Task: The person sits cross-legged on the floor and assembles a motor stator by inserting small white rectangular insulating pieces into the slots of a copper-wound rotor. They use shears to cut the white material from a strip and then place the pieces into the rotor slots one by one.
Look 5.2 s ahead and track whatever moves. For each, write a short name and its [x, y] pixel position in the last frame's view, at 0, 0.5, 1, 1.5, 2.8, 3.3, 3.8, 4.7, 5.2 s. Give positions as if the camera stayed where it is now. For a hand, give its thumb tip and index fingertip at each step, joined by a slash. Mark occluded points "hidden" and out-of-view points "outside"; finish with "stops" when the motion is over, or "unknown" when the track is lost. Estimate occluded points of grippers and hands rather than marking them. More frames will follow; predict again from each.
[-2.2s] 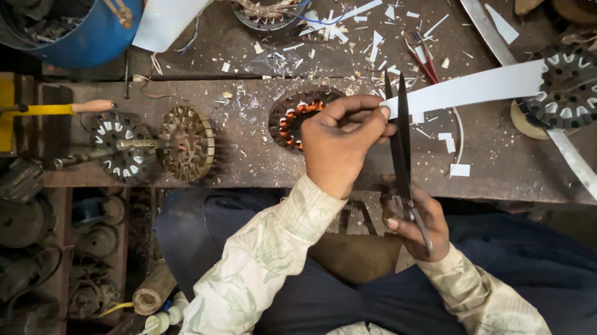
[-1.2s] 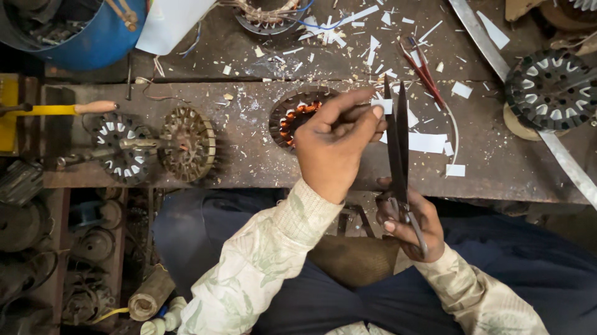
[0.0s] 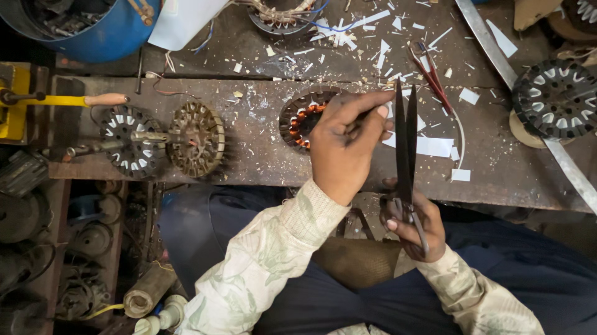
large metal shears: [406, 177] [402, 176] [405, 179] [405, 179] [402, 178] [402, 180] [409, 168] [398, 95] [398, 95]
small white insulation piece: [388, 110] [392, 114] [393, 117] [394, 117] [391, 115] [388, 115] [371, 104] [370, 139] [370, 155]
left hand: [381, 111]/[388, 93] [387, 122]/[384, 106] [389, 124]/[384, 110] [390, 124]/[387, 110] [386, 122]/[383, 109] [382, 124]/[381, 109] [365, 113]/[362, 98] [343, 138]/[347, 125] [359, 156]/[366, 150]
right hand: [389, 225]/[386, 183] [387, 227]/[385, 184] [390, 228]/[386, 184] [389, 225]/[386, 185] [387, 228]/[385, 186] [386, 227]/[383, 189] [392, 212]/[398, 177] [363, 150]/[367, 124] [377, 162]/[379, 149]

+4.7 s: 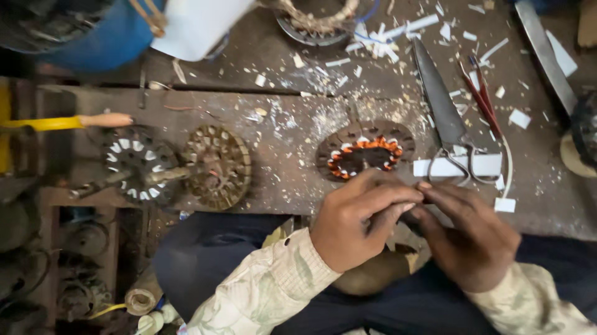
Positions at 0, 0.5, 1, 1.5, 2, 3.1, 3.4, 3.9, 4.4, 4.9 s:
small white insulation piece: [438, 209] [430, 220] [419, 215] [422, 213] [421, 218] [420, 216] [417, 216] [419, 207] [440, 186] [379, 159]
left hand: [403, 204]/[413, 194] [419, 222]/[426, 213] [405, 217]/[406, 210] [411, 217]/[415, 207] [410, 219]/[408, 214] [409, 214]/[416, 210] [404, 215]/[406, 212] [409, 210]/[411, 202] [377, 176]/[363, 152] [364, 169]/[354, 140]
right hand: [418, 206]/[430, 183] [437, 226]/[444, 217] [427, 218]/[434, 206] [432, 219]/[442, 208] [425, 221]/[436, 209] [433, 231]/[430, 219] [425, 223]/[432, 210] [428, 213]/[436, 200] [440, 193]/[453, 180] [385, 175]/[388, 162]

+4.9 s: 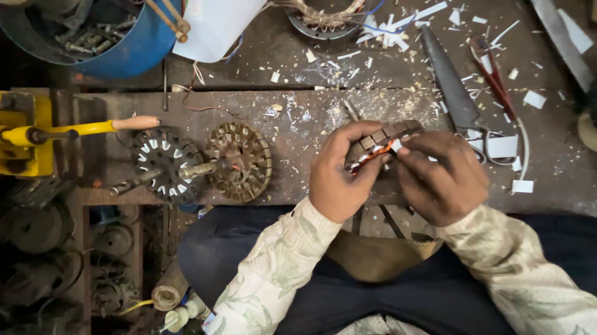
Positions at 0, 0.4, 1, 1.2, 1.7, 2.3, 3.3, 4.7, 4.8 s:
copper-wound stator with shaft: [383, 145] [382, 150] [385, 152] [388, 154] [391, 155] [394, 155] [387, 160] [392, 153] [391, 149]
small white insulation piece: [396, 145] [397, 155] [404, 156] [405, 158] [405, 158] hidden [401, 165] hidden hidden
left hand: [382, 155]/[373, 128] [387, 162]/[373, 135] [389, 163]/[377, 140] [392, 167]/[382, 142] [394, 170]/[387, 144] [395, 169]/[391, 142] [393, 173]/[387, 149] [396, 168]/[392, 138] [397, 167]/[393, 136]
right hand: [403, 160]/[406, 147] [407, 173]/[406, 156] [412, 169]/[420, 160] [411, 169]/[417, 164] [414, 172]/[415, 155] [422, 169]/[412, 153] [409, 170]/[413, 142] [408, 154]/[423, 133] [411, 159]/[432, 133]

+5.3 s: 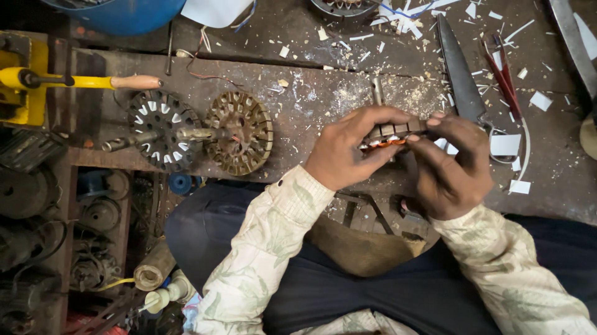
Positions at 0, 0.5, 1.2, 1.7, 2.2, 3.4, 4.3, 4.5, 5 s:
copper-wound stator with shaft: [394, 133] [394, 128] [394, 145] [377, 165] [366, 134] [382, 125] [384, 123] [385, 120] [380, 116]
left hand: [398, 148]/[400, 114] [396, 145]/[396, 112] [396, 169]/[398, 131] [388, 141]/[396, 126] [392, 137]/[400, 117] [405, 121]/[405, 94] [406, 121]/[408, 96] [405, 118]/[408, 94] [404, 113]/[404, 88]
right hand: [411, 145]/[413, 138] [417, 147]/[414, 137] [431, 158]/[442, 141] [433, 199]/[422, 192] [454, 174]/[442, 165] [392, 162]/[392, 146] [391, 157]/[394, 147] [393, 155]/[398, 147] [394, 153]/[398, 142]

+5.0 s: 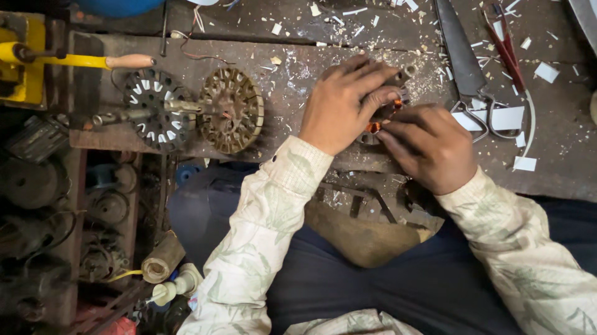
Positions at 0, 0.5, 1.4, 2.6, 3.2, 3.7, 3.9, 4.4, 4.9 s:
large metal shears: [469, 76] [469, 76] [469, 76] [469, 76] [469, 76] [479, 92] [490, 98] outside [583, 206]
copper-wound stator with shaft: [375, 104] [375, 106] [398, 126] [368, 113] stops
long white insulation strip: [487, 119] [487, 119] [487, 119] [487, 119] [487, 119] [463, 135] [464, 138] [474, 165] [538, 160]
left hand: [394, 94]/[394, 70] [393, 93]/[392, 71] [390, 88]/[399, 87] [377, 107]/[389, 92] [338, 61]/[347, 40] [455, 200]/[470, 156] [436, 182]/[452, 145] [431, 193]/[436, 178] [492, 163]/[496, 146]
right hand: [386, 135]/[388, 122] [388, 138]/[391, 124] [398, 163]/[418, 146] [512, 113]/[527, 105] [552, 114]/[593, 86] [480, 139]/[513, 102] [481, 143]/[510, 104] outside [584, 245]/[524, 192]

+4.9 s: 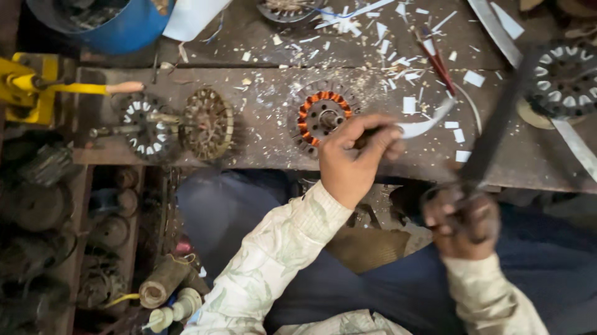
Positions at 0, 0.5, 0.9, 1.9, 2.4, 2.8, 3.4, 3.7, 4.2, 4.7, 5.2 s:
large metal shears: [479, 163] [422, 188] [417, 187] [412, 188] [409, 188] [409, 187] [403, 191] [404, 190] [429, 128] [406, 82] [390, 69]
long white insulation strip: [424, 124] [451, 123] [443, 110] [418, 107] stops
small white insulation piece: hidden hidden [419, 125] [408, 119] [407, 123] [406, 125] [399, 124] [398, 125] [349, 95] [329, 120] [342, 137]
left hand: [393, 131]/[396, 119] [418, 132]/[416, 119] [413, 132]/[413, 119] [398, 127]/[398, 115] [398, 130]/[401, 112] [399, 132]/[401, 115] [391, 134]/[388, 119] [392, 136]/[390, 118] [345, 107]/[344, 84] [326, 120]/[324, 113] [332, 140]/[334, 131]
right hand: [496, 201]/[452, 167] [400, 232]/[400, 190] [392, 223]/[398, 189] [389, 228]/[393, 190] [385, 228]/[390, 187] [384, 226]/[390, 190] [382, 233]/[385, 190] [382, 229]/[387, 193] [422, 168]/[454, 135] [419, 114]/[431, 89] [351, 143]/[351, 133]

